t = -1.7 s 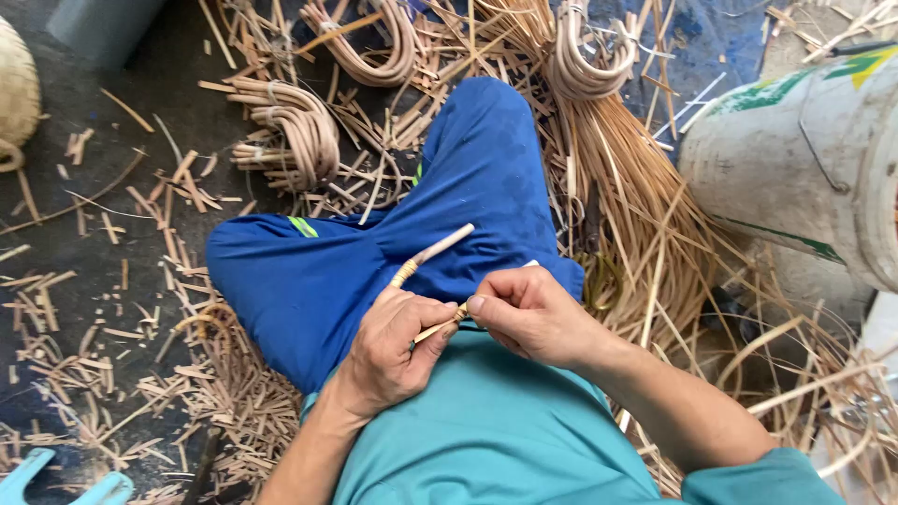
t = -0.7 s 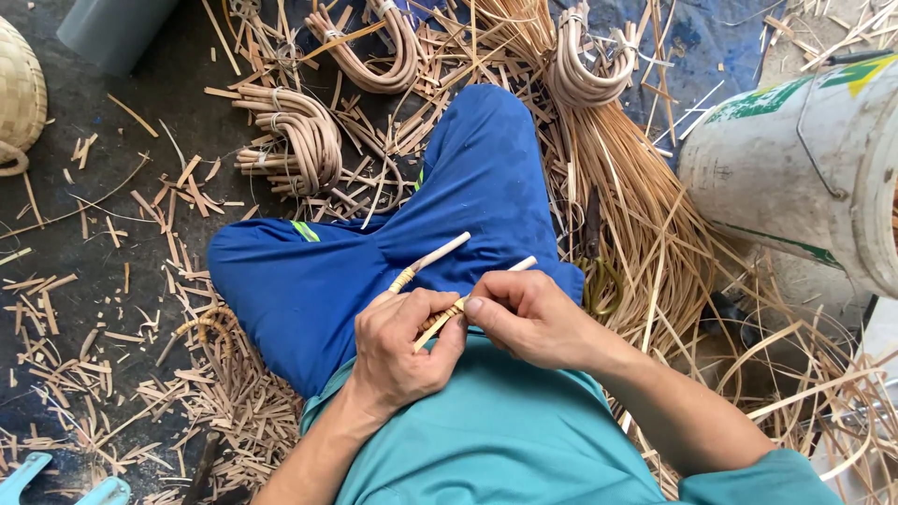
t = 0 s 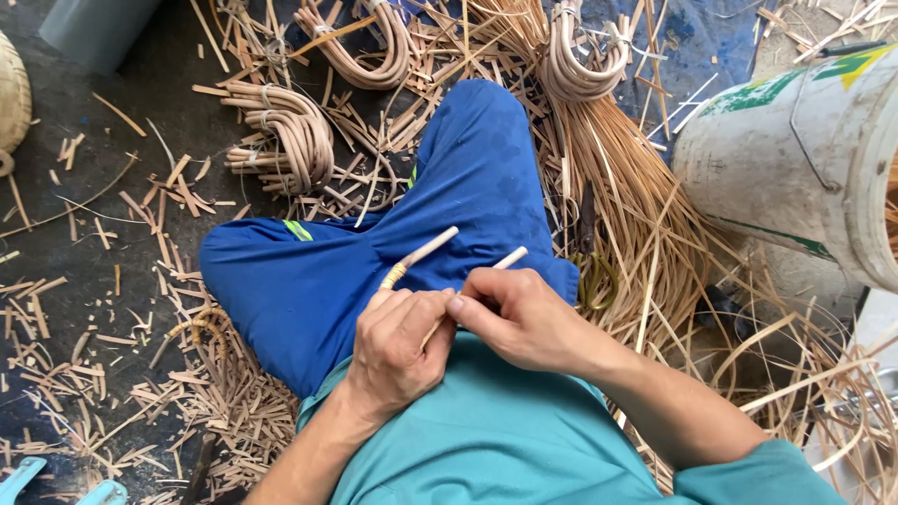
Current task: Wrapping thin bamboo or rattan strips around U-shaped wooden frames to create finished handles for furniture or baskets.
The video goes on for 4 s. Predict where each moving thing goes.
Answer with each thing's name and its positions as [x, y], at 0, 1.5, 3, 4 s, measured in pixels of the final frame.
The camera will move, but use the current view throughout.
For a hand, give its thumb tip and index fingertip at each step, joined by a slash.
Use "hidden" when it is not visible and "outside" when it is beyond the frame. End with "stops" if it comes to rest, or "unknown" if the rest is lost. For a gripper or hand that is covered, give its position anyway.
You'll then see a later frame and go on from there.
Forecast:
wrapped U-shaped rattan handle: [410, 302] [424, 320] [429, 337] [401, 300]
left hand: [449, 311]/[449, 300] [424, 336]/[418, 312] [432, 355]/[424, 331] [405, 311]/[398, 301]
right hand: [455, 304]/[469, 319] [451, 317]/[447, 316] [457, 341]/[455, 339] [419, 303]/[414, 297]

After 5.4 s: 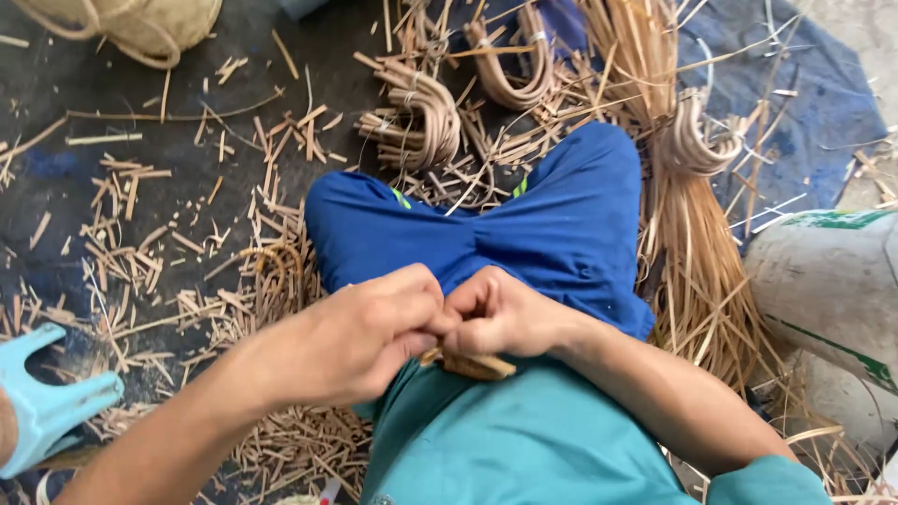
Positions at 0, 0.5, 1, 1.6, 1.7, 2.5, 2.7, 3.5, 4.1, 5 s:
wrapped U-shaped rattan handle: [470, 362] [461, 336] [471, 324] [481, 328] [472, 329] [485, 326] [497, 319] [489, 328] [395, 213] [435, 223]
yellow-handled scissors: [650, 262] [650, 262] [650, 262] [650, 262] [650, 262] [650, 262] [650, 262] [650, 262] [639, 284] [623, 317]
left hand: [429, 347]/[447, 334] [414, 304]/[430, 300] [425, 307]/[438, 307] [430, 317]/[449, 311] [428, 317]/[446, 309] [428, 333]/[454, 310] [452, 299]/[458, 281] [473, 363]/[456, 347] [393, 269]/[389, 238] [458, 262]/[452, 239]
right hand: [452, 343]/[455, 355] [454, 313]/[477, 299] [487, 309]/[538, 292] [491, 318]/[507, 306] [487, 335]/[511, 314] [508, 331]/[552, 338] [498, 313]/[526, 307] [502, 371]/[547, 359] [628, 326]/[624, 331] [602, 328]/[633, 274]

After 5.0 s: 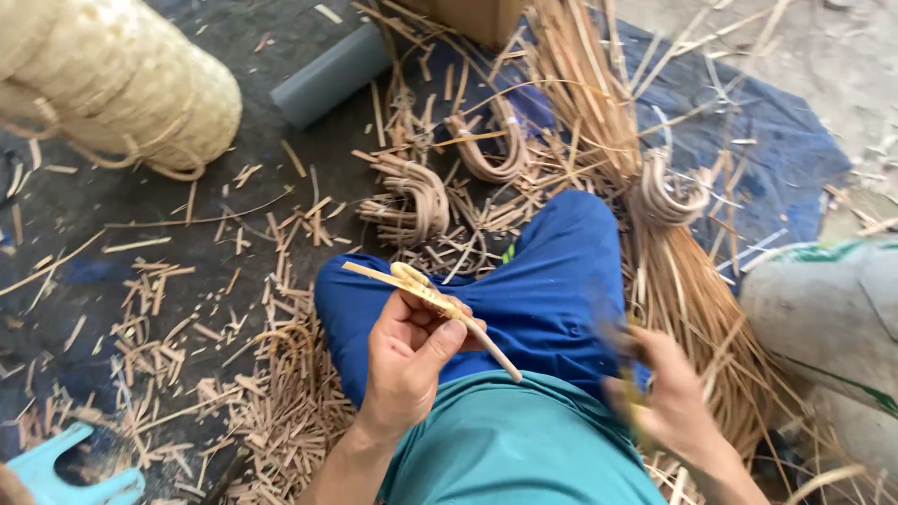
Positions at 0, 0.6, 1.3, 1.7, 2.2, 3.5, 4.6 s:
wrapped U-shaped rattan handle: [428, 292] [433, 276] [427, 292] [446, 297] [298, 311] [306, 332] hidden
yellow-handled scissors: [626, 372] [519, 336] [516, 334] [560, 326] hidden hidden [638, 354]
tied bundle of U-shaped frames: [418, 194] [418, 194] [418, 194] [418, 194] [418, 194] [423, 229] [405, 234]
left hand: [455, 325]/[449, 305] [467, 333]/[462, 305] [469, 341]/[460, 316] [465, 339]/[462, 312] [301, 359]/[298, 337] [419, 256]/[415, 241] [422, 271]/[413, 282]
right hand: [606, 384]/[629, 329] [527, 363]/[538, 320] [533, 358]/[546, 316] [549, 351]/[566, 327] [658, 312]/[679, 315] [617, 294]/[616, 283] [456, 278]/[477, 281]

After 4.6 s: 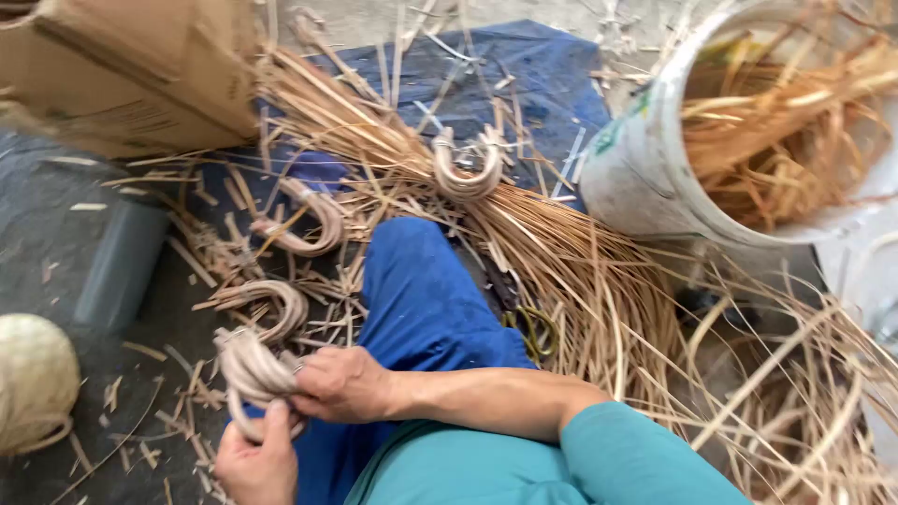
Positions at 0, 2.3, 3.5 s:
tied bundle of U-shaped frames: [255, 370] [275, 319] [275, 319]
bare U-shaped rattan frame: [246, 418] [254, 473] outside
long thin rattan strip: hidden [393, 17] [377, 411]
left hand: [276, 405]/[276, 419] [265, 484]/[276, 485] outside
right hand: [293, 401]/[313, 389] [402, 77]/[400, 70] [629, 286]/[637, 281]

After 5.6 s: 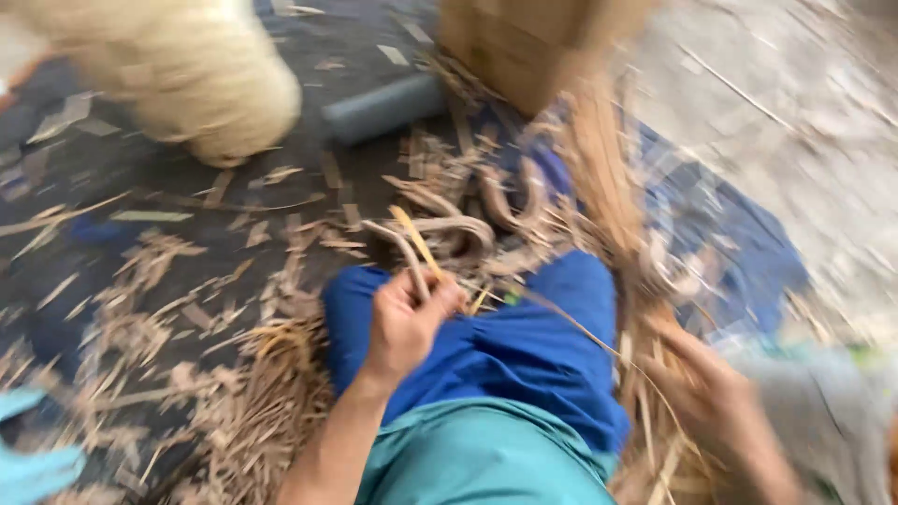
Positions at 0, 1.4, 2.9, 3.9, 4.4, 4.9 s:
bare U-shaped rattan frame: [410, 264] [523, 391] [528, 387] [526, 386] [517, 356] [522, 355]
long thin rattan strip: [575, 325] [627, 341] [619, 343] [619, 346] [678, 357] [680, 366]
left hand: [447, 284]/[449, 284] [514, 407]/[530, 393] [526, 408]/[541, 387] [520, 411]/[523, 394] [529, 396]/[538, 375] [527, 384]/[534, 369]
right hand: [654, 381]/[667, 342] [579, 401]/[570, 381] [574, 417]/[552, 402] [567, 423]/[549, 396] [601, 379]/[601, 361] [597, 367]/[597, 359]

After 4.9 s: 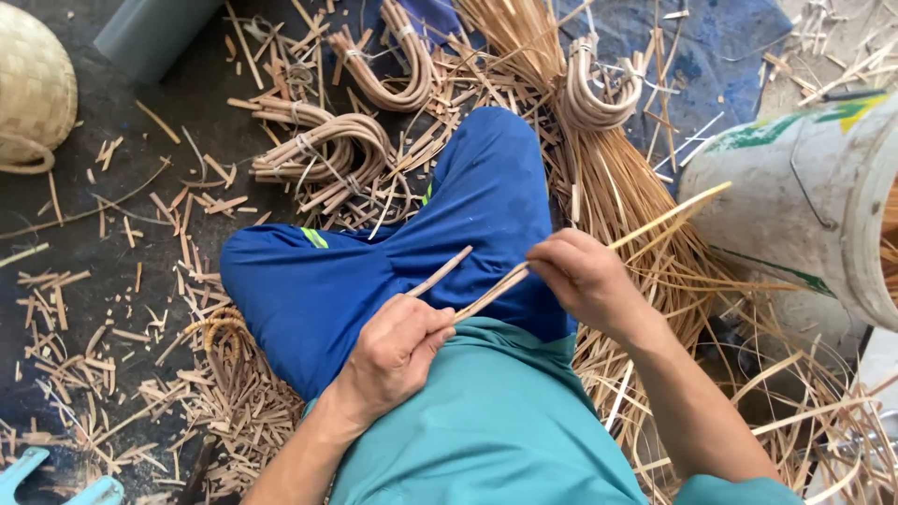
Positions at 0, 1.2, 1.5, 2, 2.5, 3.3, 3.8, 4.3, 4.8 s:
bare U-shaped rattan frame: [432, 306] [447, 296] [449, 294] [437, 294] [438, 296] [441, 291] [434, 290] stops
long thin rattan strip: [617, 244] [544, 275] [553, 280] [516, 261] [474, 295] [493, 252] [486, 218] [452, 290] [440, 322]
left hand: [450, 333]/[448, 319] [454, 303]/[453, 293] [452, 296]/[454, 284] [440, 300]/[438, 289] [448, 323]/[455, 307] [433, 297]/[437, 288] [427, 287]/[431, 276] [429, 277]/[437, 269] [428, 277]/[437, 271]
right hand: [531, 270]/[529, 261] [491, 367]/[479, 355] [498, 365]/[486, 356] [479, 324]/[458, 302] [456, 295]/[451, 286] [492, 241]/[492, 252] [526, 192]/[529, 183] [470, 291]/[459, 274] [465, 354]/[451, 348]

